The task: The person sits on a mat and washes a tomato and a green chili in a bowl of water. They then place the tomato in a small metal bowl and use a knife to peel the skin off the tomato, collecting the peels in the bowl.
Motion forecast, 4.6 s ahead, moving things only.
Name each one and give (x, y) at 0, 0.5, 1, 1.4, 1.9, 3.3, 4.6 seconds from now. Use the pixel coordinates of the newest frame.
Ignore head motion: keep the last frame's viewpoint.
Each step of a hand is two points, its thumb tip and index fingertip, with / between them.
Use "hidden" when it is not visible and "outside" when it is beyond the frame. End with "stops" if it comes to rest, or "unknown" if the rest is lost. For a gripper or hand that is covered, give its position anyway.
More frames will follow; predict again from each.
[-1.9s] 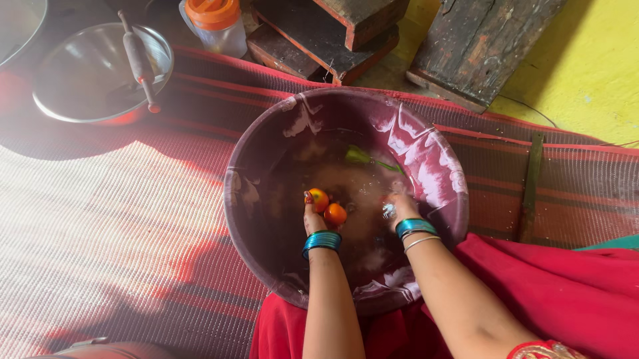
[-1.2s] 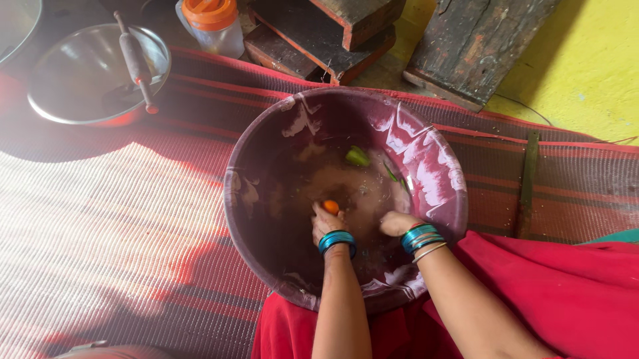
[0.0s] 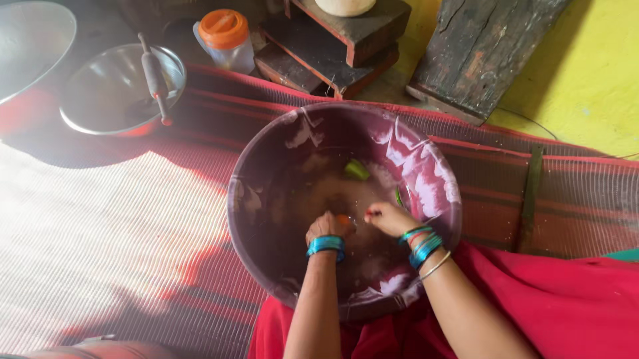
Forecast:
red tomato: (342, 220) (330, 199) (317, 185) (336, 236) (501, 313) (541, 325) (627, 327)
orange-red tomato with yellow top: hidden hidden hidden (328, 213) (518, 288) (545, 300) hidden
left hand: (348, 227)/(335, 224) (337, 206)/(315, 192) (326, 190)/(314, 182) (336, 207)/(340, 207) (529, 284)/(529, 292) (558, 288)/(570, 311) (624, 307)/(612, 317)
right hand: (366, 219)/(368, 217) (349, 197)/(357, 200) (332, 192)/(339, 182) (347, 251)/(357, 231) outside outside outside

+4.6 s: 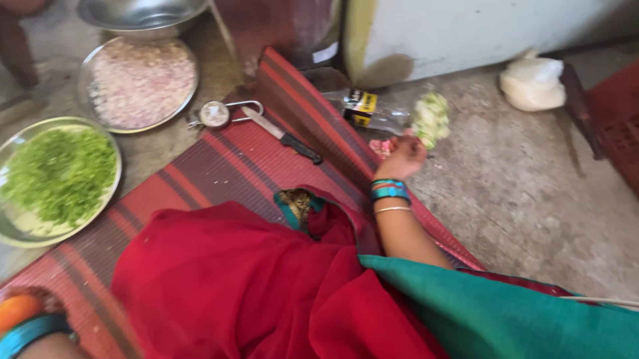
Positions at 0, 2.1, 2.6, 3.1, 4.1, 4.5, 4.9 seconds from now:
red tomato: (17, 311) hidden hidden outside outside outside (106, 351)
black-handled knife: (283, 136) hidden hidden hidden outside outside outside
left hand: outside/(17, 323) outside outside outside outside outside outside/(96, 344)

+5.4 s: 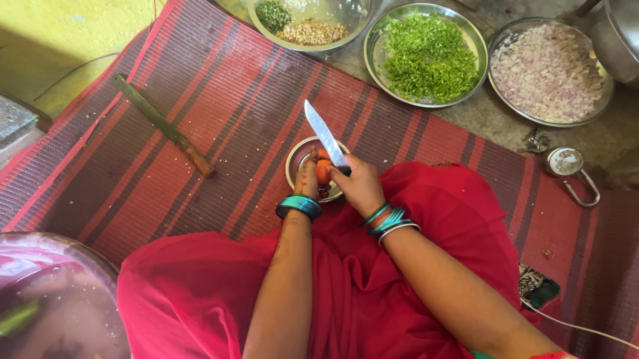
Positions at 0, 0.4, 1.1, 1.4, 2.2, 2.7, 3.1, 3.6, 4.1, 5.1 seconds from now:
red tomato: (323, 172) (318, 168) (326, 165) (328, 169) (317, 170) (299, 173) (308, 178) (312, 179) (313, 176) (316, 181)
black-handled knife: (340, 163) (377, 153) (341, 161) (341, 168) (315, 171) (330, 199) (327, 164) (325, 173) (317, 177) (330, 170)
left hand: (311, 151)/(325, 160) (303, 156)/(322, 158) (315, 155)/(328, 159) (326, 157)/(333, 163) (314, 157)/(323, 159) (280, 162)/(291, 161) (300, 165)/(314, 174) (308, 175)/(313, 166) (290, 162)/(297, 157) (307, 168)/(324, 174)
right hand: (330, 170)/(333, 164) (360, 154)/(364, 158) (321, 176)/(336, 167) (322, 182)/(342, 171) (319, 183)/(326, 195) (319, 170)/(326, 204) (312, 191)/(332, 169) (310, 189)/(331, 181) (310, 180)/(327, 201) (311, 196)/(339, 175)

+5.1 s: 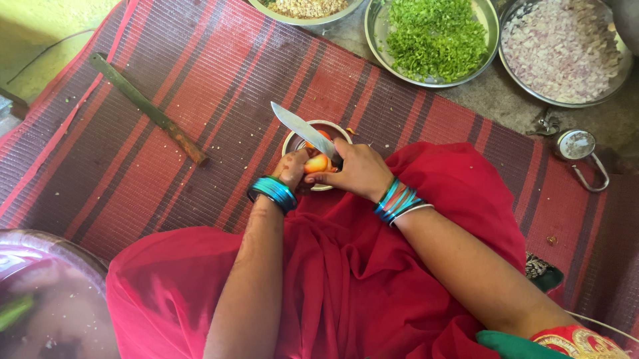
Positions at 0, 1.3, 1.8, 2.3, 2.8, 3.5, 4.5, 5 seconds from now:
red tomato: (316, 164) (319, 164) (318, 163) (315, 163) (312, 155) (318, 168) (310, 158) (303, 153)
black-handled knife: (330, 153) (335, 152) (332, 152) (327, 158) (313, 163) (331, 155) (322, 164) (311, 167)
left hand: (306, 150)/(325, 156) (308, 152)/(322, 154) (305, 152)/(320, 156) (304, 156)/(310, 167) (301, 154)/(313, 149) (309, 159)/(323, 164) (297, 154)/(306, 159) (296, 154)/(302, 149)
right hand: (310, 182)/(340, 158) (312, 180)/(337, 151) (310, 177)/(339, 152) (309, 178)/(338, 164) (315, 168)/(331, 182) (310, 185)/(340, 153) (310, 172)/(337, 171) (317, 158)/(336, 199)

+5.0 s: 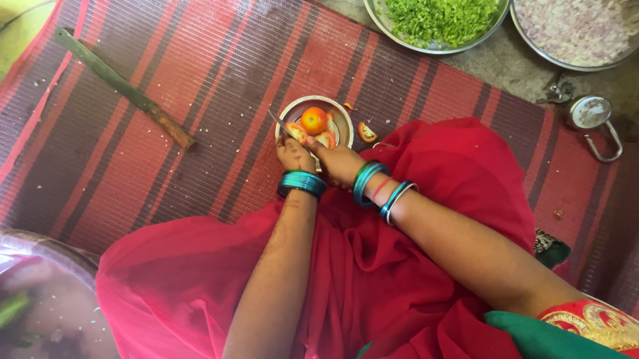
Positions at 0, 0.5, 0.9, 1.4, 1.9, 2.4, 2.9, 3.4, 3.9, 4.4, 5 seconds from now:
red tomato: (296, 133) (292, 135) (292, 133) (298, 130) (308, 132) (316, 134) (314, 133) (313, 131) (310, 145) (316, 133) (316, 133)
black-handled knife: (305, 147) (334, 156) (366, 120) (374, 109) (338, 129) (332, 131) (324, 133) (299, 139) (325, 149) (386, 133) (389, 131)
left hand: (288, 134)/(293, 128) (275, 127)/(283, 130) (273, 124)/(289, 132) (298, 128)/(293, 124) (298, 126)/(310, 132) (308, 125)/(318, 136) (307, 121)/(316, 133) (289, 122)/(308, 124) (295, 130)/(300, 131) (332, 156)/(319, 149) (358, 199)/(352, 196)
right hand: (310, 138)/(331, 179) (319, 131)/(343, 169) (353, 137)/(364, 138) (359, 120)/(376, 112) (327, 139)/(331, 142) (313, 151)/(323, 123) (311, 146)/(329, 146) (307, 142)/(310, 165) (318, 129)/(327, 159) (395, 109)/(374, 135) (388, 124)/(377, 141)

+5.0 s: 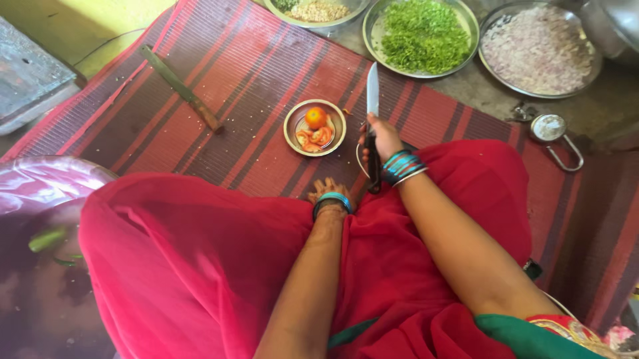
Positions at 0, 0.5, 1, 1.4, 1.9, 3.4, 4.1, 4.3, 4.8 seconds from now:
black-handled knife: (372, 125) (337, 133) (348, 118) (370, 77) (384, 127) (331, 138) (322, 131) stops
left hand: (347, 194)/(343, 194) (310, 127)/(309, 119) (311, 131)/(310, 123) (326, 142)/(323, 129) (305, 127)/(299, 121) (298, 142)/(298, 137) (316, 138)/(320, 139) stops
right hand: (371, 119)/(363, 133) (337, 136)/(332, 137) (347, 118)/(342, 121) (367, 78)/(364, 80) (383, 128)/(379, 128) (324, 139)/(328, 134) (313, 130)/(321, 147) stops

